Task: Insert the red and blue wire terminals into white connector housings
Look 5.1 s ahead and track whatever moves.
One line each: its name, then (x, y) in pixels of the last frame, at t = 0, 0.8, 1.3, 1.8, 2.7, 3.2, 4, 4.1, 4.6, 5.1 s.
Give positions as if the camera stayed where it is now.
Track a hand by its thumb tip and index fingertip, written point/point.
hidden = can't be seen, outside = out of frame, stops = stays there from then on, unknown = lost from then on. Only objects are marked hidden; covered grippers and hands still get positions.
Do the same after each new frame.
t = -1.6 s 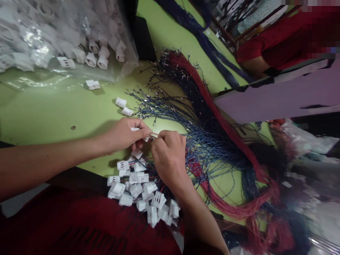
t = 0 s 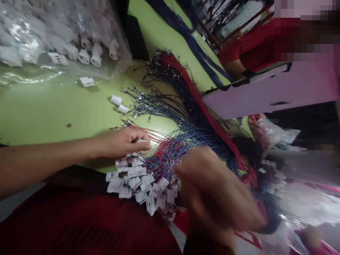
white connector housing: (141, 142) (146, 134) (145, 130) (145, 133) (145, 132) (146, 134) (139, 136) (139, 136) (141, 138) (141, 134)
small bunch of red wires: (151, 135) (155, 136) (154, 132) (156, 138) (153, 138) (154, 138) (147, 143) (147, 143) (149, 143) (149, 140)
left hand: (151, 146)/(145, 149) (147, 129)/(149, 133) (145, 124)/(147, 128) (147, 127)/(145, 132) (148, 127)/(147, 131) (148, 128)/(147, 133) (142, 130)/(144, 137) (142, 129)/(144, 136) (145, 130)/(145, 137) (145, 127)/(146, 134)
right hand: (168, 165)/(159, 168) (158, 132)/(157, 135) (159, 134)/(153, 135) (151, 136)/(144, 141) (157, 130)/(152, 129) (158, 129)/(153, 130) (154, 132)/(148, 133) (154, 132)/(149, 136) (156, 133)/(151, 137) (157, 132)/(152, 136)

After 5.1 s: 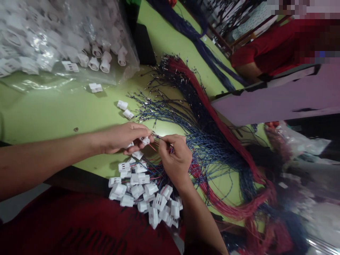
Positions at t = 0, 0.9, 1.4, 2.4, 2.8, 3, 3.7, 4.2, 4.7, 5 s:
white connector housing: (146, 141) (148, 134) (149, 136) (150, 140) (148, 137) (148, 138) (148, 137) (148, 137) (183, 195) (183, 195)
white connector housing: (131, 145) (129, 142) (131, 144) hidden hidden hidden hidden hidden (135, 136) (147, 139)
small bunch of red wires: (154, 147) (159, 137) (157, 140) (159, 144) (164, 148) (163, 148) (163, 151) (162, 151) (160, 142) (161, 140)
left hand: (150, 133)/(151, 141) (149, 130)/(150, 132) (149, 132)/(150, 134) (151, 139)/(152, 139) (151, 140)/(152, 139) (152, 140)/(153, 139) (152, 139)/(152, 140) (151, 138)/(151, 139) (147, 129)/(148, 126) (151, 144)/(153, 134)
right hand: (163, 139)/(157, 143) (160, 143)/(157, 153) (160, 143)/(157, 149) (157, 143)/(153, 145) (156, 143)/(152, 146) (156, 142)/(153, 144) (156, 142)/(149, 145) (155, 140)/(149, 143) (166, 156)/(163, 166) (164, 137)/(159, 140)

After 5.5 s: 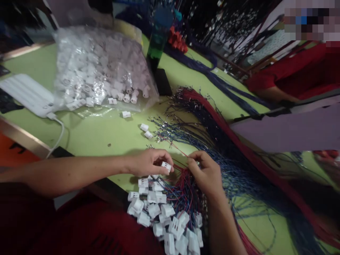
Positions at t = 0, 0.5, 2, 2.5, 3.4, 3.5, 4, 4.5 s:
white connector housing: (166, 167) (168, 175) (168, 160) (167, 157) (167, 161) stops
small bunch of red wires: (181, 154) (179, 163) (178, 159) (175, 159) (177, 169) stops
left hand: (169, 173)/(173, 168) (170, 181)/(174, 177) (172, 157)/(172, 156) (170, 154)/(168, 153) (171, 158)/(169, 157) stops
right hand: (190, 159)/(189, 162) (183, 156)/(178, 156) (183, 156)/(180, 160) (181, 160)/(176, 160) (171, 163)/(165, 168) (171, 163)/(165, 167) (206, 144)/(201, 141) (218, 149)/(216, 146)

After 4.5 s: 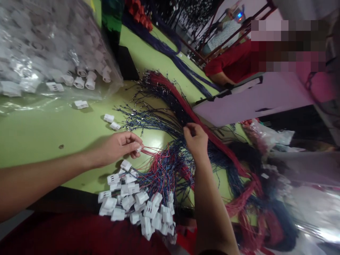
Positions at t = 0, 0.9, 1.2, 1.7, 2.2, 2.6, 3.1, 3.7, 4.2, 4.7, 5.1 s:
small bunch of red wires: (150, 152) (151, 152) (151, 153) (139, 148) stops
left hand: (141, 144)/(142, 146) (143, 146)/(142, 148) (143, 147)/(142, 149) (140, 166)/(141, 169) (140, 166)/(140, 169) (139, 165)/(141, 168) (141, 164)/(141, 167) stops
right hand: (184, 128)/(182, 126) (192, 132)/(190, 131) (182, 141)/(178, 140) (186, 161)/(182, 161) (198, 146)/(194, 146) (192, 138)/(187, 134) (204, 147)/(199, 146) (214, 119)/(212, 124) (182, 132)/(180, 133) (182, 138)/(179, 139) (188, 139)/(186, 138)

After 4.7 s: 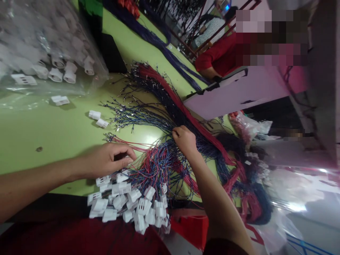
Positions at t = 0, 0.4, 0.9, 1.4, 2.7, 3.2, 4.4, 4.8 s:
small bunch of red wires: (130, 144) (130, 144) (130, 144) (130, 144) (137, 154) (133, 152) (132, 157) (133, 154)
blue wire with terminal: hidden hidden (173, 131) (172, 131) (139, 138) (133, 141) (132, 143) (137, 142)
left hand: (131, 160)/(133, 162) (131, 160)/(132, 161) (131, 160)/(133, 162) (131, 160)/(133, 162) (131, 143)/(132, 144) (131, 137)/(127, 143) (128, 143)/(128, 147) (130, 140)/(130, 140)
right hand: (174, 131)/(171, 133) (180, 133)/(177, 132) (177, 131)/(172, 131) (175, 130)/(172, 132) (141, 142)/(137, 143) (138, 145)/(132, 147) (138, 144)/(133, 146) (141, 143)/(138, 147)

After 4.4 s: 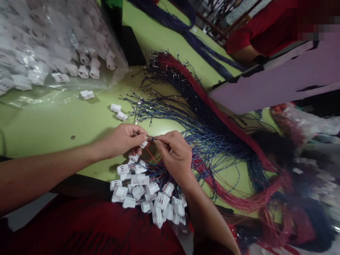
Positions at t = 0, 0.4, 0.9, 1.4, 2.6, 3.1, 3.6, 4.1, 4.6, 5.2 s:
white connector housing: (143, 144) (145, 140) (145, 135) (145, 137) (146, 137) (146, 137) (147, 136) (192, 193) hidden hidden
white connector housing: (115, 108) (115, 108) (115, 108) (115, 108) (115, 108) (115, 108) (115, 108) (115, 108) (107, 111) hidden
white connector housing: (123, 116) (123, 116) (123, 116) (123, 116) (123, 116) (123, 116) (123, 116) (123, 116) (109, 99) (140, 138)
small bunch of red wires: (150, 152) (151, 149) (153, 145) (152, 144) (159, 146) (160, 146) (161, 143) (148, 138) (151, 140) (153, 143)
left hand: (147, 137)/(147, 142) (149, 134)/(149, 135) (149, 133)/(147, 131) (151, 136)/(149, 134) (150, 135)/(149, 134) (149, 135)/(148, 133) (150, 132)/(148, 132) (123, 110)/(119, 94) (109, 96)/(112, 111) (147, 137)/(148, 140)
right hand: (157, 139)/(152, 141) (160, 138)/(157, 142) (158, 138)/(155, 144) (155, 140)/(153, 147) (155, 140)/(151, 146) (153, 138)/(148, 143) (159, 141)/(155, 146) (170, 163)/(177, 175) (163, 146)/(160, 149) (158, 140)/(157, 143)

